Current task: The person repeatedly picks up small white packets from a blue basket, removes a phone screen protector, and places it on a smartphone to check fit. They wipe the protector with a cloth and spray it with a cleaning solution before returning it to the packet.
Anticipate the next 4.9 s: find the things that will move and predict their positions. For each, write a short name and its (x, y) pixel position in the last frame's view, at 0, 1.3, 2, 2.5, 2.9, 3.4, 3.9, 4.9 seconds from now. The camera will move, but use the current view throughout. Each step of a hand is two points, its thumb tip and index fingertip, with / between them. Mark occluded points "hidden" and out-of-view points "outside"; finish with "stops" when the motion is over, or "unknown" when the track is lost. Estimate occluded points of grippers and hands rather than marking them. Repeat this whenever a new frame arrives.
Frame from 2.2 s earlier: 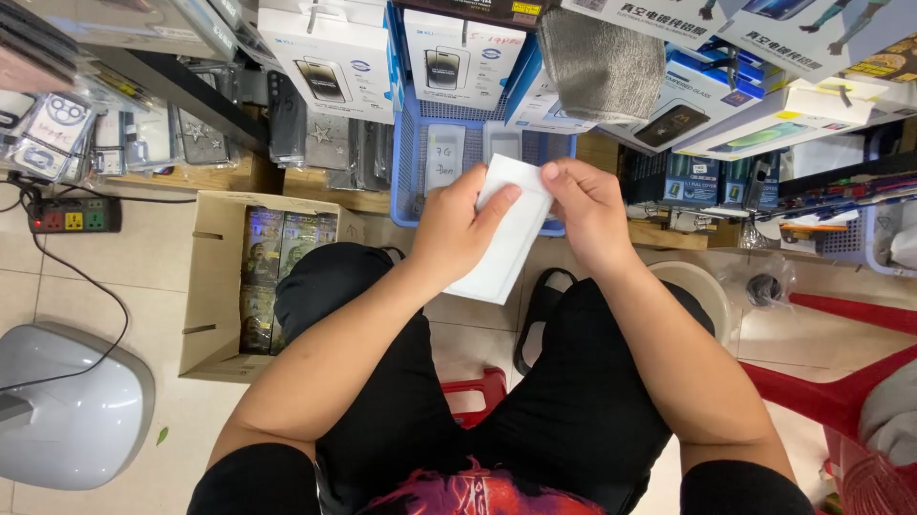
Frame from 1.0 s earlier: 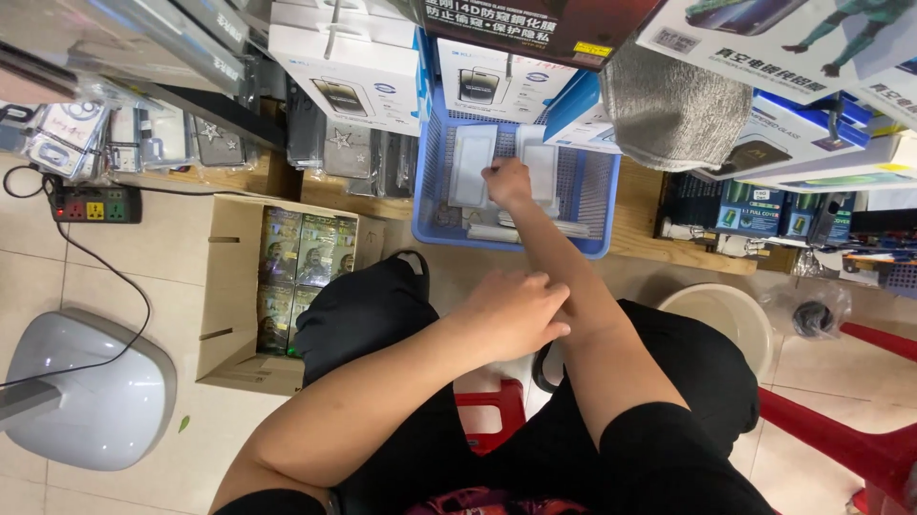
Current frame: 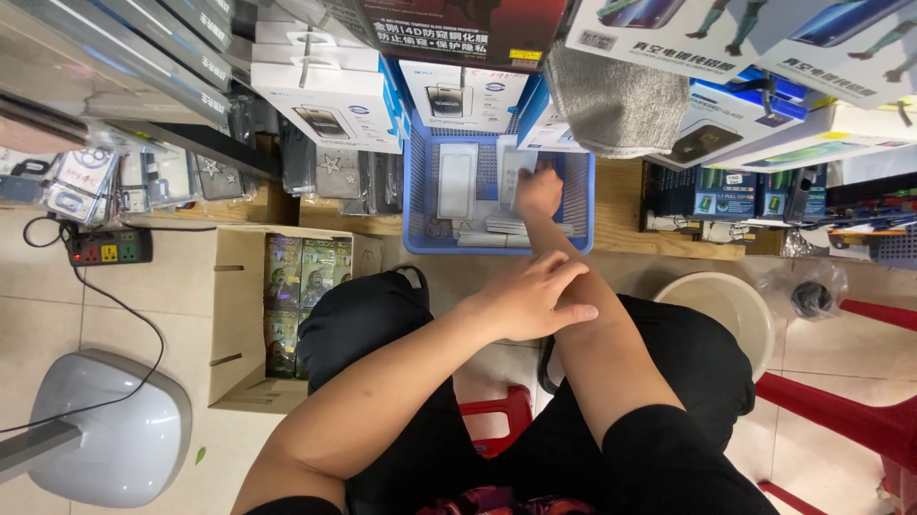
plain white packet: (517, 172) (505, 294) (513, 286) (564, 297) (574, 298) (563, 277) (531, 318) (450, 318)
black-framed glass screen protector: hidden hidden (504, 221) (556, 231) (602, 224) (572, 235) (523, 254) (473, 239)
left hand: (595, 311)/(582, 275) (467, 215)/(561, 215) (491, 223)/(555, 213) (553, 272)/(554, 195) (556, 277)/(562, 202) (552, 252)/(546, 185) (489, 211)/(566, 242) (436, 188)/(497, 187)
right hand: (524, 174)/(536, 171) (488, 294)/(488, 321) (516, 274)/(506, 266) (572, 264)/(597, 156) (673, 244)/(680, 131) (613, 203)/(635, 139) (578, 250)/(593, 163) (473, 373)/(446, 299)

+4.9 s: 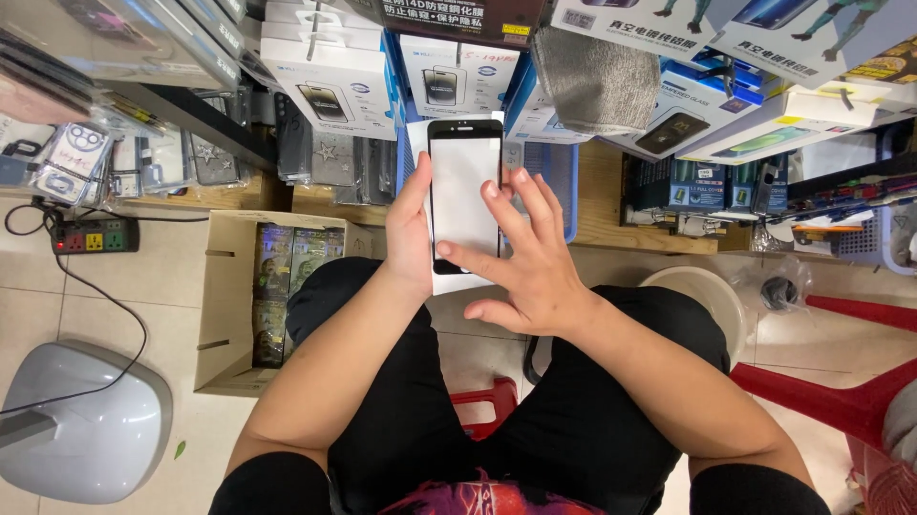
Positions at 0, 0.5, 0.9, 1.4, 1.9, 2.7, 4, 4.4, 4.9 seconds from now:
plain white packet: (453, 209) (448, 208) (455, 209) (494, 238) (459, 213) (496, 244) (504, 253) (502, 250) (499, 240)
black-framed glass screen protector: (466, 196) (461, 192) (466, 196) (510, 233) (472, 199) (512, 237) (522, 249) (513, 247) (506, 228)
left hand: (433, 148)/(489, 148) (422, 147)/(496, 151) (428, 150)/(499, 152) (486, 190)/(546, 200) (431, 162)/(503, 166) (479, 195)/(545, 225) (501, 211)/(547, 237) (487, 223)/(544, 222) (469, 183)/(536, 204)
right hand: (464, 322)/(440, 254) (468, 337)/(435, 283) (483, 331)/(445, 277) (558, 244)/(521, 176) (476, 342)/(435, 276) (540, 268)/(503, 194) (538, 268)/(520, 186) (554, 252)/(547, 165) (542, 238)/(548, 146)

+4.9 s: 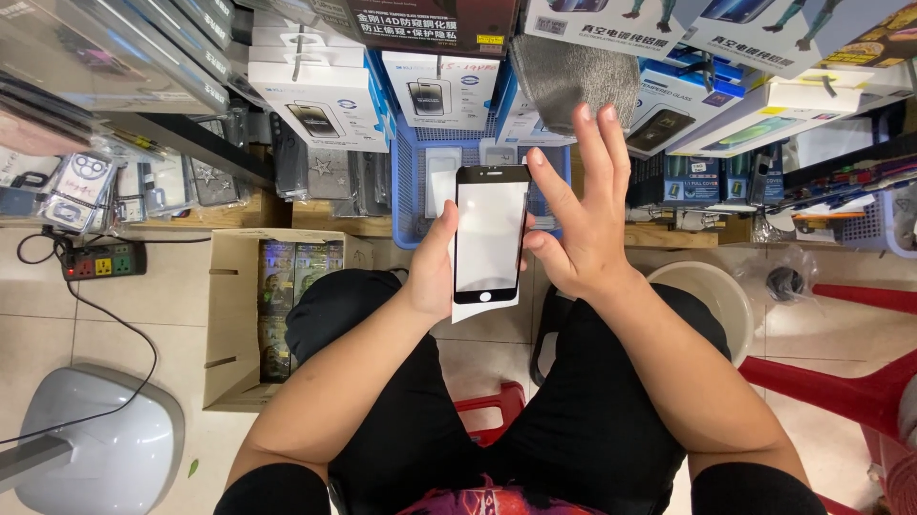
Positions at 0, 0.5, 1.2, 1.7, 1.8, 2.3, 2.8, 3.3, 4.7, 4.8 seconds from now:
plain white packet: (484, 248) (470, 240) (419, 205) (391, 194) (399, 197) (415, 205) (404, 202) (408, 204) (485, 224) (484, 220)
black-framed glass screen protector: (490, 235) (486, 231) (427, 185) (398, 172) (406, 174) (425, 186) (409, 182) (418, 182) (500, 224) (503, 217)
left hand: (451, 193)/(519, 209) (454, 188)/(508, 197) (380, 146)/(447, 142) (345, 146)/(402, 120) (348, 142)/(413, 116) (364, 160)/(391, 106) (348, 155)/(381, 106) (358, 156)/(385, 112) (532, 274)/(516, 167) (534, 275)/(508, 159)
right hand: (525, 243)/(525, 153) (512, 253)/(517, 155) (490, 286)/(459, 212) (486, 308)/(451, 236) (475, 320)/(443, 246) (486, 319)/(452, 254) (499, 297)/(470, 225) (495, 302)/(469, 227) (533, 285)/(500, 211) (537, 283)/(506, 205)

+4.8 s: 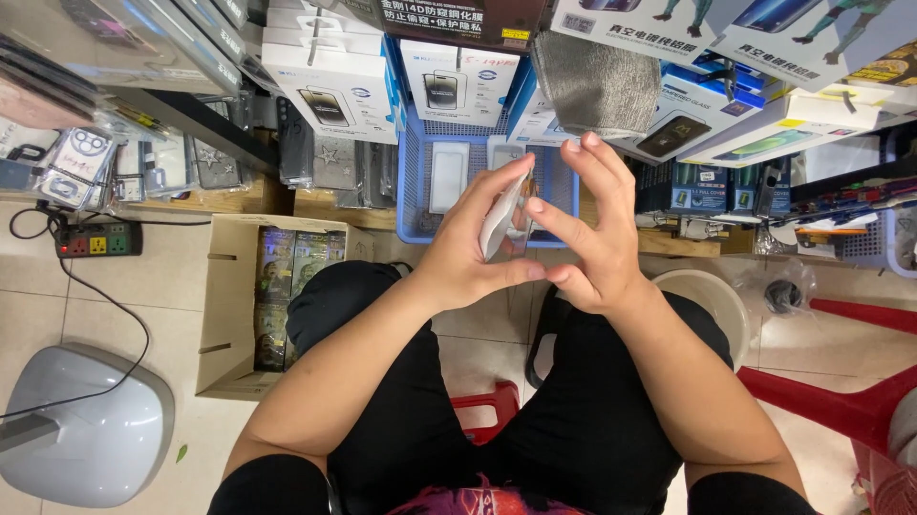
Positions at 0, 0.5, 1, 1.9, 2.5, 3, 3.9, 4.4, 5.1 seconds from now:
plain white packet: (499, 217) (493, 203) (504, 224) (507, 218) (491, 198) (503, 221) (469, 214) (475, 218) (477, 218)
black-framed glass screen protector: (519, 216) (523, 213) (530, 229) (537, 217) (516, 194) (539, 222) (588, 230) (588, 226) (586, 222)
left hand: (547, 276)/(526, 157) (551, 254)/(492, 135) (555, 280)/(503, 157) (550, 256)/(502, 155) (539, 233)/(475, 133) (559, 270)/(504, 156) (454, 166)/(520, 177) (460, 166)/(534, 185) (459, 169)/(532, 183)
right hand: (552, 284)/(524, 204) (551, 250)/(550, 166) (583, 246)/(545, 175) (578, 256)/(547, 166) (577, 230)/(559, 168) (577, 221)/(560, 137) (664, 176)/(591, 130) (662, 169)/(591, 128) (659, 162)/(589, 127)

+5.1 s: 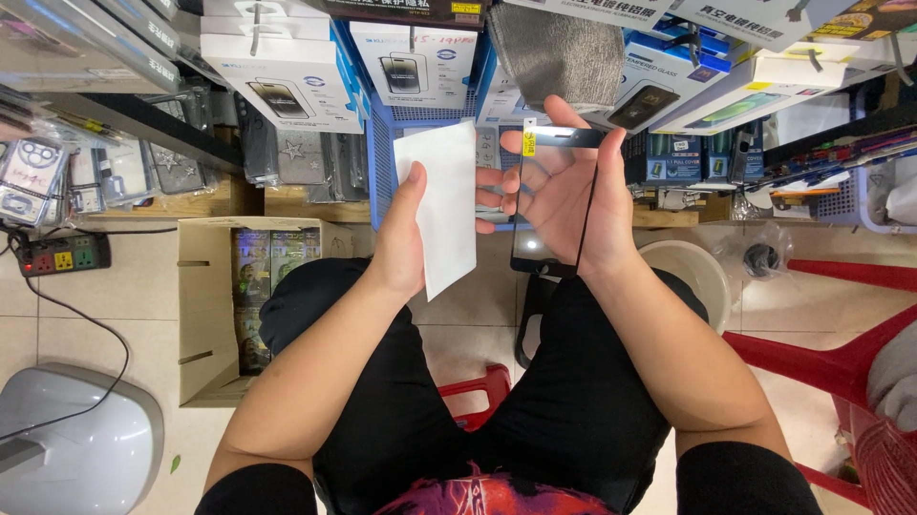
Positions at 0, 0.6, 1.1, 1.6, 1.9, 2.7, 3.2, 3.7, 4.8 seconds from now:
plain white packet: (440, 206) (456, 182) (468, 182) (486, 201) (479, 227) (480, 227) (480, 230) (451, 204) (481, 246)
black-framed glass screen protector: (555, 202) (557, 195) (592, 145) (526, 172) (491, 202) (485, 220) hidden hidden hidden
left hand: (415, 155)/(494, 165) (453, 173)/(462, 179) (449, 177)/(462, 171) (488, 198)/(491, 197) (493, 203)/(489, 217) (498, 201)/(493, 213) (494, 206)/(489, 213) (436, 163)/(439, 190) (489, 196)/(475, 217)
right hand: (623, 134)/(551, 101) (625, 154)/(575, 95) (687, 130)/(674, 74) (553, 167)/(579, 104) (505, 189)/(504, 142) (503, 190)/(511, 174) (508, 198)/(504, 197) (448, 270)/(454, 286) (501, 191)/(512, 230)

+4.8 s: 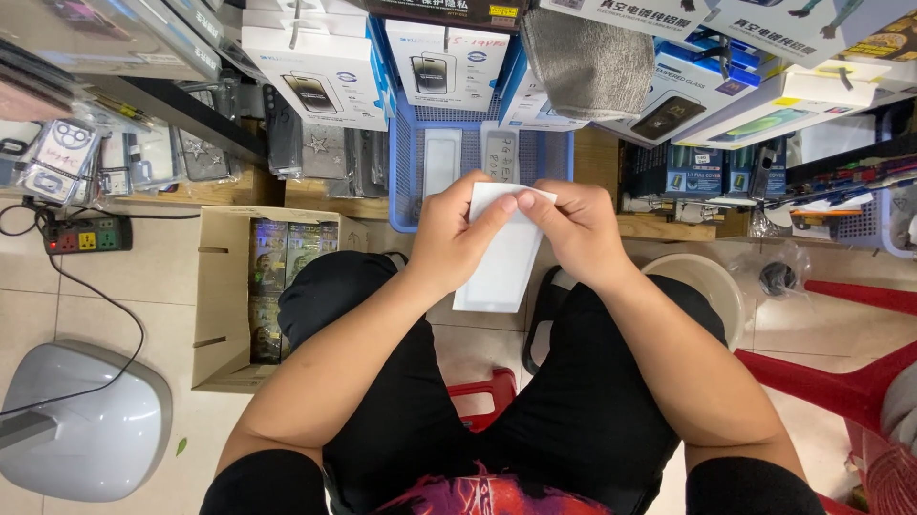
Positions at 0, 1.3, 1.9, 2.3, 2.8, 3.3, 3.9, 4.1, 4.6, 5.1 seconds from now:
plain white packet: (503, 246) (521, 124) (460, 189) (436, 163) stops
white packet with handwriting: (499, 154) (499, 154) (499, 154) (499, 154) (499, 154) (499, 154) (499, 153) (499, 158) (490, 182) (482, 225)
left hand: (516, 196)/(500, 216) (484, 194)/(484, 182) (448, 190)/(441, 169) (508, 274)/(498, 255) (517, 268)/(503, 254) (515, 270)/(504, 251) (519, 272)/(507, 251) (517, 270)/(505, 248) (469, 169)/(449, 149) (450, 158)/(537, 178)
right hand: (526, 193)/(534, 232) (515, 178)/(509, 199) (488, 211)/(488, 209) (454, 184)/(454, 183) (455, 187)/(461, 184) (491, 168)/(516, 150) (495, 171)/(523, 153) (507, 166)/(518, 166) (491, 190)/(489, 203) (469, 271)/(467, 293)

